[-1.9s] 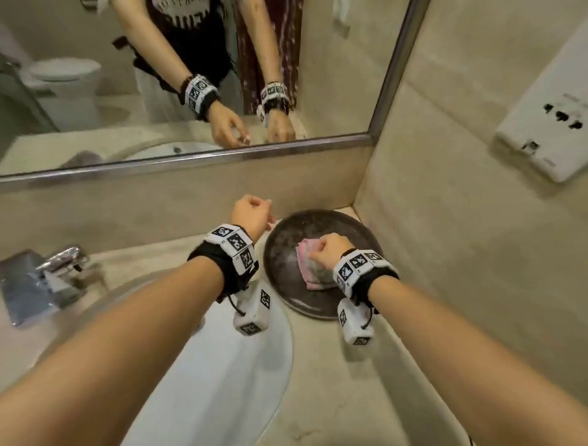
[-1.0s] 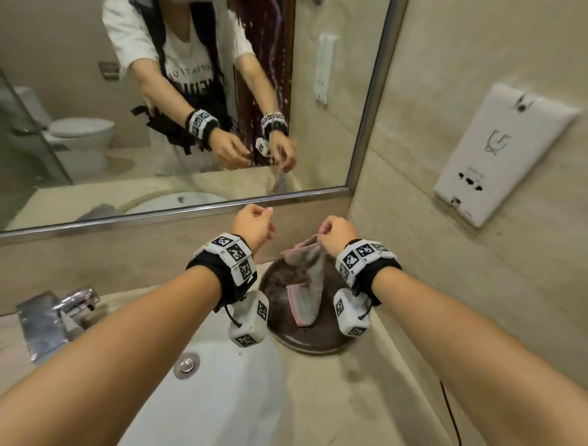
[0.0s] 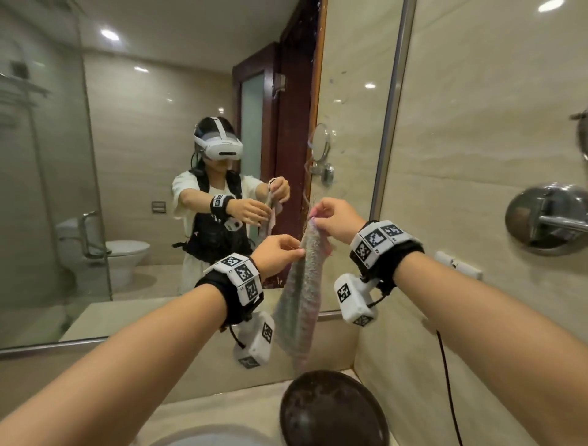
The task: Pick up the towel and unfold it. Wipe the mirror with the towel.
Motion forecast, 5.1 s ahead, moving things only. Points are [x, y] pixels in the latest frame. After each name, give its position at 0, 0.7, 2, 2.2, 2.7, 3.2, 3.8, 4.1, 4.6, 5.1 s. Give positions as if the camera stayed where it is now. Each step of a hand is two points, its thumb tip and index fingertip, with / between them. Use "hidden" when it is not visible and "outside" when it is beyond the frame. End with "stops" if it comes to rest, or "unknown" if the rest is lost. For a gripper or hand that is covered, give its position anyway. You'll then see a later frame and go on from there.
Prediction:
pink and gray towel: [301, 294] [284, 273] [352, 151] [354, 126] [348, 116] [315, 97] [340, 116] [348, 110] [312, 107] [325, 105]
left hand: [304, 250]/[303, 247] [290, 217]/[289, 217] [288, 156]/[289, 131] [290, 148]/[288, 124] [273, 144]/[287, 115] [273, 145]/[283, 120] [273, 149]/[281, 129] [275, 145]/[287, 121] [263, 155]/[257, 137] [257, 151]/[254, 144]
right hand: [313, 222]/[310, 220] [291, 226]/[296, 226] [357, 110]/[351, 122] [359, 92]/[355, 94] [344, 92]/[354, 82] [302, 102]/[298, 81] [337, 85]/[347, 79] [326, 101]/[340, 80] [287, 113]/[289, 85] [297, 92]/[315, 70]

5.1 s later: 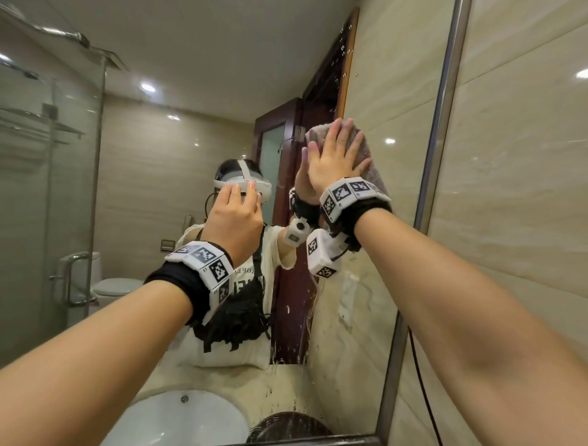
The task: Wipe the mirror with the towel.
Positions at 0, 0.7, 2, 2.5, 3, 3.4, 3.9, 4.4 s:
pink and gray towel: [345, 161] [306, 148] [351, 148] [354, 226] [326, 173] [358, 215] [357, 230] [348, 211]
left hand: [251, 215]/[250, 204] [248, 220]/[249, 200] [243, 224]/[244, 201] stops
right hand: [309, 144]/[334, 120] [276, 160]/[274, 124] [325, 150]/[338, 116] [318, 235]/[325, 198] [296, 184]/[303, 146] [327, 216]/[348, 183] [327, 230]/[347, 196] [312, 200]/[335, 172]

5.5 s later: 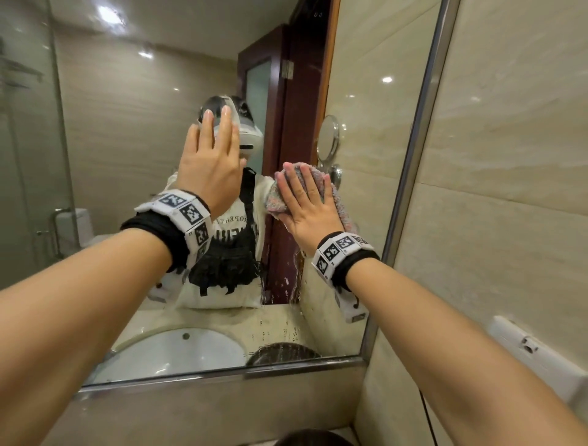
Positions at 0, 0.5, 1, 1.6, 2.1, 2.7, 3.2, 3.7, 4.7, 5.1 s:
pink and gray towel: [308, 198] [306, 198] [311, 248] [349, 218] [356, 283] [327, 233] [285, 286] [323, 266] [274, 320] [291, 346]
left hand: [243, 155]/[230, 118] [237, 255]/[240, 225] [246, 284]/[248, 252] [253, 288]/[256, 255] [259, 301]/[263, 269] [240, 294]/[243, 263] [222, 309]/[223, 282] [244, 317]/[245, 291] [220, 355]/[224, 331] [227, 369]/[233, 347]
right hand: [278, 211]/[283, 175] [276, 210]/[284, 173] [285, 265]/[294, 225] [324, 222]/[340, 190] [332, 277]/[360, 256] [287, 226]/[310, 198] [258, 306]/[247, 277] [292, 260]/[311, 233] [255, 336]/[238, 316] [267, 370]/[250, 347]

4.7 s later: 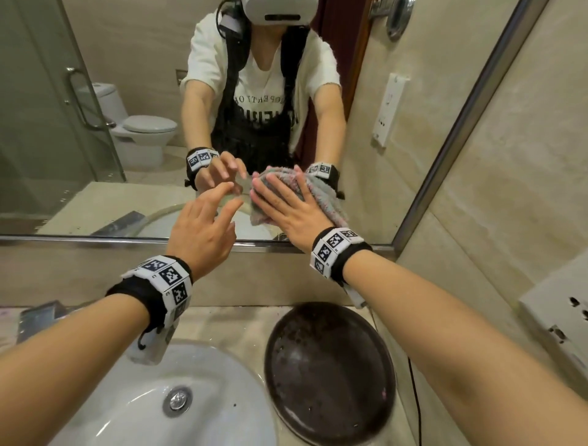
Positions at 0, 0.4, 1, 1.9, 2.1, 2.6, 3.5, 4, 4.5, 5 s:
pink and gray towel: [296, 196] [314, 227] [377, 235] [386, 189] [390, 185] [353, 147] [423, 23] outside outside outside
left hand: [232, 223]/[236, 199] [241, 238]/[248, 217] [279, 241]/[288, 221] [288, 218]/[294, 195] [285, 216]/[291, 192] [272, 193]/[274, 163] [296, 93]/[294, 50] [314, 2]/outside outside outside
right hand: [275, 211]/[254, 186] [286, 247]/[269, 222] [348, 229]/[383, 209] [362, 188]/[391, 151] [368, 176]/[389, 156] [332, 151]/[359, 104] outside outside outside outside

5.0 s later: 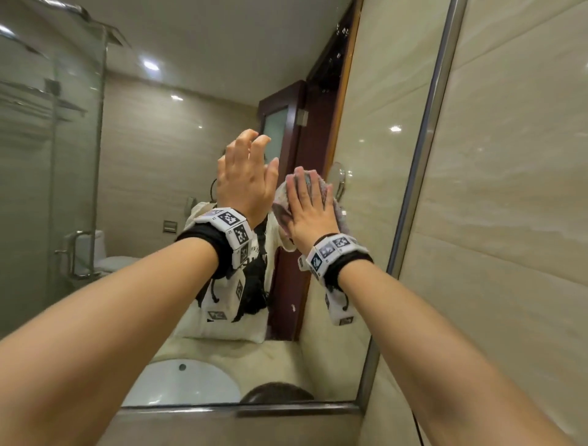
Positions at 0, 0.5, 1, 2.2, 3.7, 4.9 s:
pink and gray towel: [308, 204] [296, 340] [272, 383] [96, 360] outside outside
left hand: [273, 162]/[266, 142] [245, 288]/[241, 268] [181, 387]/[177, 360] outside outside outside
right hand: [281, 212]/[293, 176] [273, 349]/[275, 313] [245, 396]/[230, 375] [49, 385]/[26, 364] outside outside

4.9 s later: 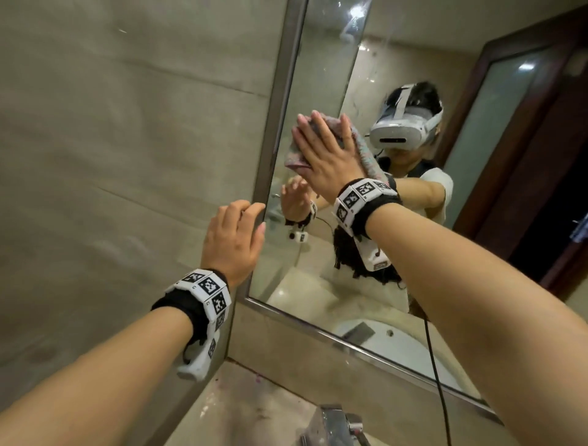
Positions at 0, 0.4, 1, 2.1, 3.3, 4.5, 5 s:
pink and gray towel: [331, 150] [352, 174] [399, 59] [396, 24] outside [330, 24] outside
left hand: [260, 222]/[259, 204] [292, 153]/[287, 134] [284, 77]/[281, 52] [273, 77]/[265, 46] [270, 87]/[264, 48] [267, 84]/[263, 49] [266, 86]/[265, 54]
right hand: [292, 167]/[295, 128] [319, 182]/[328, 150] [350, 69]/[369, 19] [354, 9]/outside outside [290, 33]/outside [295, 8]/outside

